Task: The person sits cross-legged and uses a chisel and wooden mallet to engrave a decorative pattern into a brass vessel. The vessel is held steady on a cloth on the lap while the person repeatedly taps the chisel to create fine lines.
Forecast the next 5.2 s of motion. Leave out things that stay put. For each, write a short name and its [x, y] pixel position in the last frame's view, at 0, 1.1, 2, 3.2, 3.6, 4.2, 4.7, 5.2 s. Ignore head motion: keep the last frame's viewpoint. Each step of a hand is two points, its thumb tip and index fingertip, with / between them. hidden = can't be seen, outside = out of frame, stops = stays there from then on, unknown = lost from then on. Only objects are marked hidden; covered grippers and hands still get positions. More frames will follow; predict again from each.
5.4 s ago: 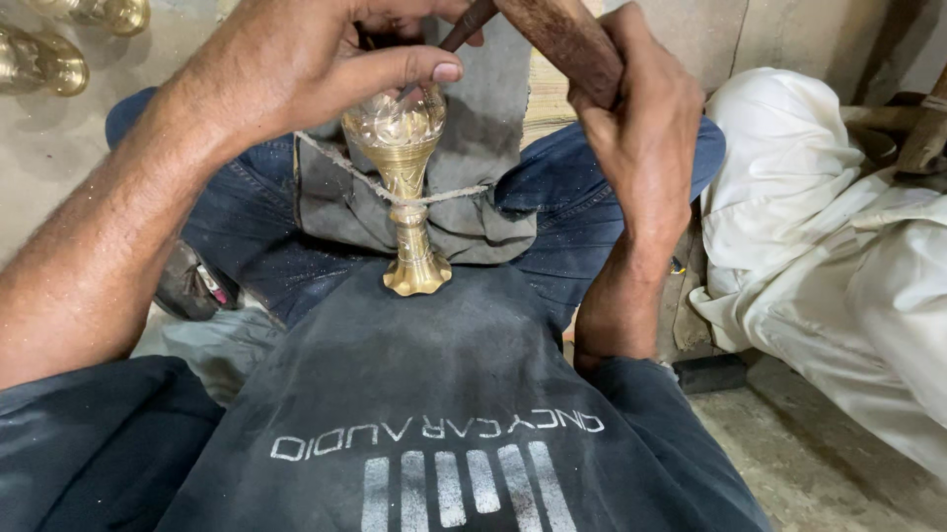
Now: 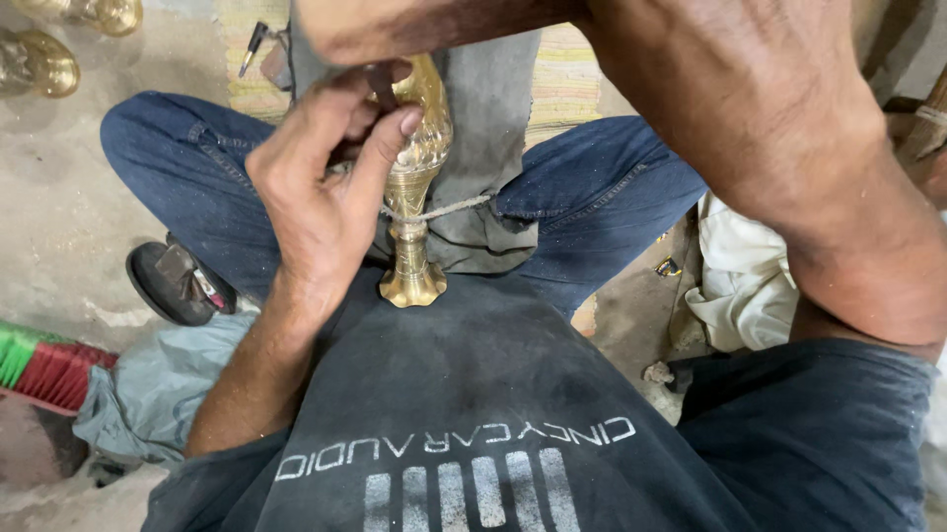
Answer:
metal chisel: [383, 89] hidden [259, 119] hidden [341, 137] hidden hidden hidden
wooden mallet stick: [436, 24] [416, 77] [409, 50] hidden [249, 125] [271, 173] [289, 151] [355, 147]
left hand: [406, 113]/[377, 86] [406, 136]/[378, 116] [318, 122]/[292, 118] [385, 131]/[334, 124] [377, 134]/[333, 140] [377, 138]/[344, 150] [381, 151]/[329, 159] [400, 150]/[359, 154]
right hand: [597, 15]/[616, 4] [602, 88]/[625, 47] [498, 122]/[493, 11] unknown

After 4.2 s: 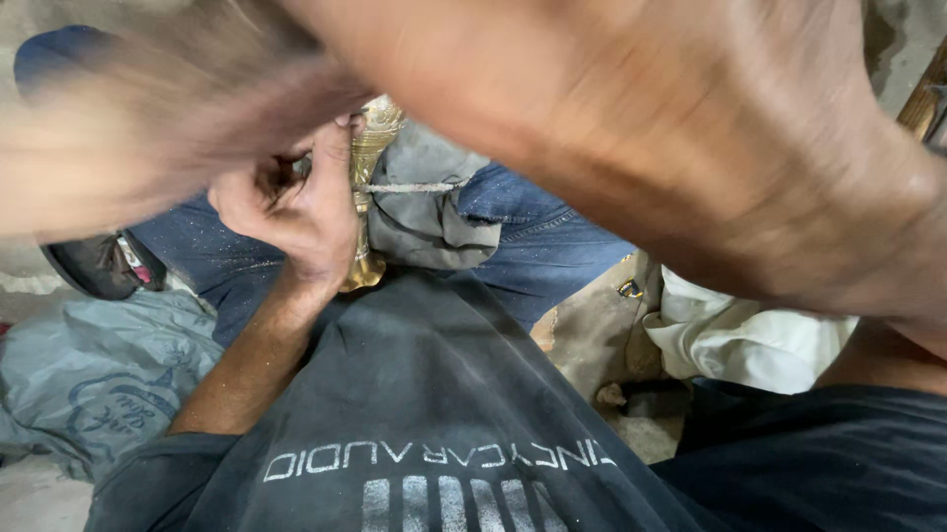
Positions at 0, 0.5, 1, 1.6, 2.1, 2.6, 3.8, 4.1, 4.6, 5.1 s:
metal chisel: hidden hidden hidden hidden hidden hidden [522, 114] [515, 93] [525, 139] [463, 104]
wooden mallet stick: [178, 126] [205, 103] [293, 113] [399, 81] [491, 65] [484, 92] [559, 129] [629, 122] [570, 156] [608, 100]
left hand: [329, 113]/[286, 120] [335, 132]/[272, 131] [355, 132]/[306, 128] [385, 121]/[354, 122] [417, 118]/[391, 87] [418, 132]/[408, 102] [494, 143]/[516, 100] [489, 132]/[491, 87] [476, 143]/[520, 119] [454, 126]/[441, 91]
right hand: [522, 118]/[538, 93] [509, 127]/[528, 108] [564, 111]/[586, 95] [631, 95]/[654, 86] [626, 80]/[650, 81] [648, 81]/[674, 60] [565, 108]/[588, 112] [593, 92]/[612, 109] [588, 100]/[603, 114] [619, 74]/[656, 57]

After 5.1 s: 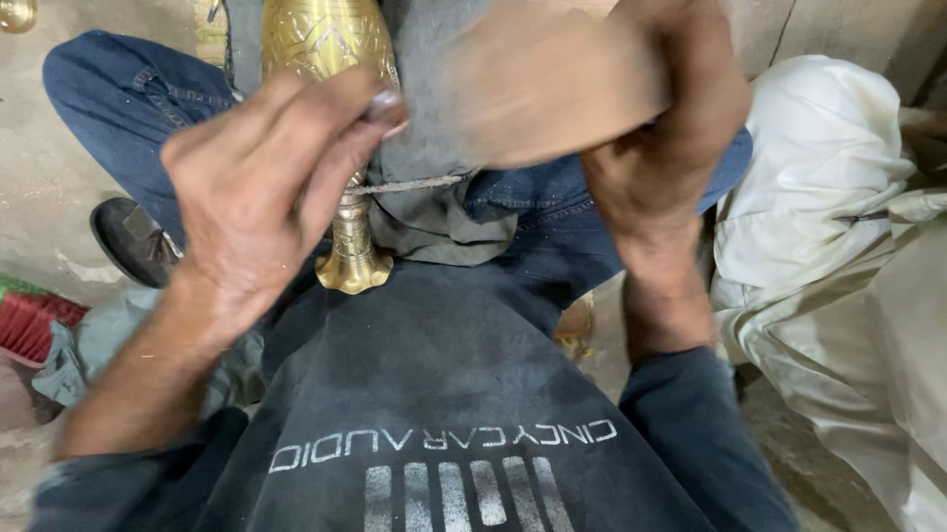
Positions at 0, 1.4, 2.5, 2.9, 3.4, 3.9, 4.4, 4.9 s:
metal chisel: [385, 106] outside [516, 88] [526, 85] [533, 103] [520, 123] [532, 116] [512, 108]
wooden mallet stick: [562, 86] outside [671, 130] [756, 128] [667, 122] [797, 208] [793, 160] [658, 148]
engraved brass vase: [333, 71] [364, 75] [321, 130] stops
left hand: [379, 132]/[354, 95] outside [468, 121]/[513, 53] [482, 119]/[540, 58] [474, 131]/[521, 81] [466, 142]/[528, 97] [468, 137]/[530, 81] [459, 142]/[515, 83]
right hand: [579, 49]/[612, 29] [465, 59]/outside [655, 70]/[680, 82] [663, 82]/[682, 90] [664, 83]/[682, 93] [703, 76]/[719, 111] [679, 77]/[706, 86] [670, 71]/[694, 82]

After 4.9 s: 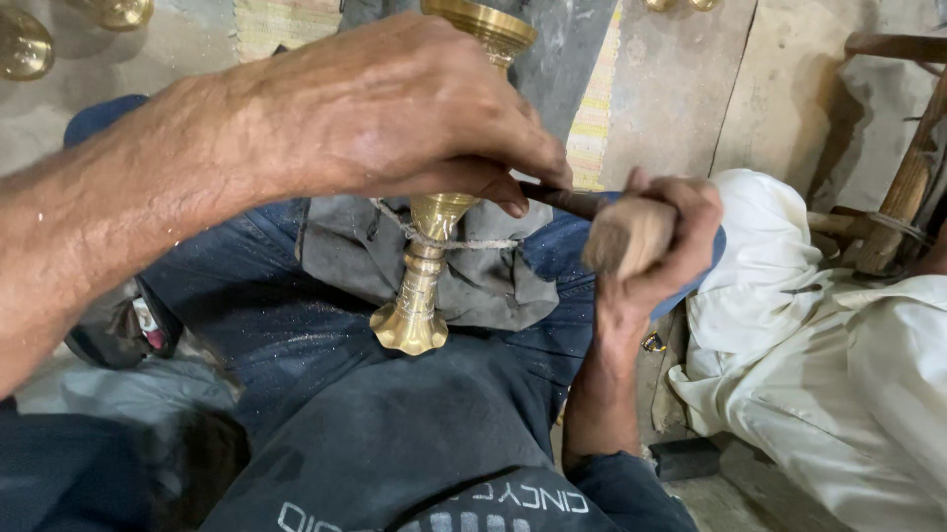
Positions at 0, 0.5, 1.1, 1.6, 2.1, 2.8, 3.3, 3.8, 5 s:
metal chisel: [555, 197] [536, 159] [450, 147] [385, 138] hidden hidden hidden outside [335, 81]
wooden mallet stick: [632, 236] [682, 162] [482, 64] [408, 42] [310, 125] [567, 98] [590, 236] [581, 46] [500, 53]
engraved brass vase: [440, 204] [440, 204] [440, 204] [440, 204] [440, 204] [440, 204] [440, 204] [440, 204] [440, 155]
left hand: [510, 219]/[556, 179] [498, 194]/[533, 139] [430, 140]/[400, 141] [432, 152]/[387, 130] [413, 169]/[367, 186] [458, 163]/[453, 123] [453, 191]/[535, 188] [323, 29]/outside [377, 97]/[356, 67]
right hand: [637, 182]/[655, 191] [678, 164]/[714, 144] [678, 99]/[694, 27] [682, 113]/[699, 36] [675, 128]/[659, 55] [717, 115]/[739, 70] [650, 130]/[684, 148] [522, 151]/[625, 24] [469, 188]/outside

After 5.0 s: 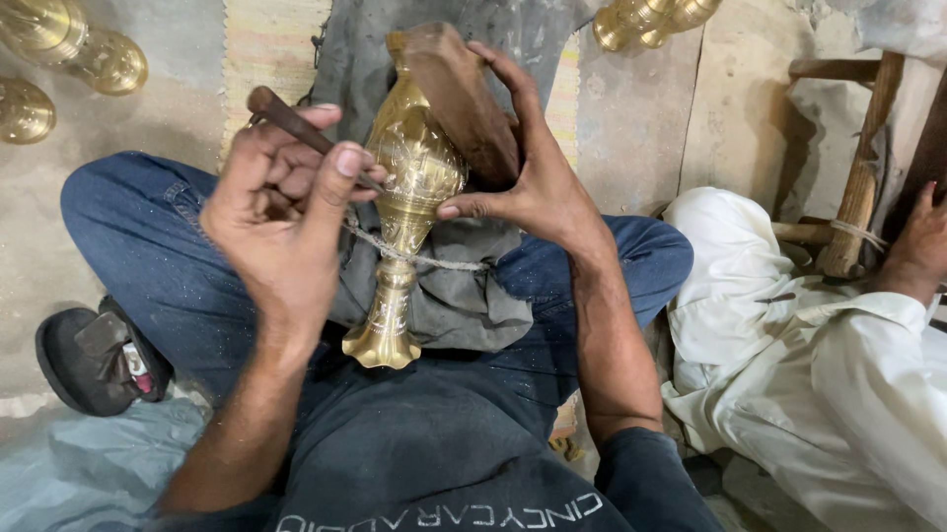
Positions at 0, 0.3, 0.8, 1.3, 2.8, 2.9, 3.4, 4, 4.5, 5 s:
metal chisel: [311, 136] [334, 141] [352, 133] [354, 167] hidden hidden hidden hidden [481, 141] [510, 174]
wooden mallet stick: [462, 103] [457, 107] [466, 105] [326, 68] [386, 133] [327, 125] [444, 121] [484, 122] [635, 125] [577, 166]
engraved brass vase: [408, 195] [409, 198] [418, 197] [438, 212] stops
left hand: [349, 148]/[330, 123] [375, 154]/[350, 131] [396, 151]/[365, 127] [400, 167]/[353, 172] [403, 187]/[362, 203] [402, 190]/[365, 196] [422, 178]/[380, 191] [446, 182]/[413, 164] [479, 183]/[470, 127] [502, 208]/[520, 156]
right hand: [443, 224]/[487, 58] [441, 225]/[485, 62] [445, 224]/[490, 61] [595, 87]/[608, 12] [604, 145]/[636, 103] [607, 145]/[638, 107] [636, 133]/[673, 100] [646, 131]/[688, 110] [649, 153]/[673, 95] [603, 186]/[632, 182]

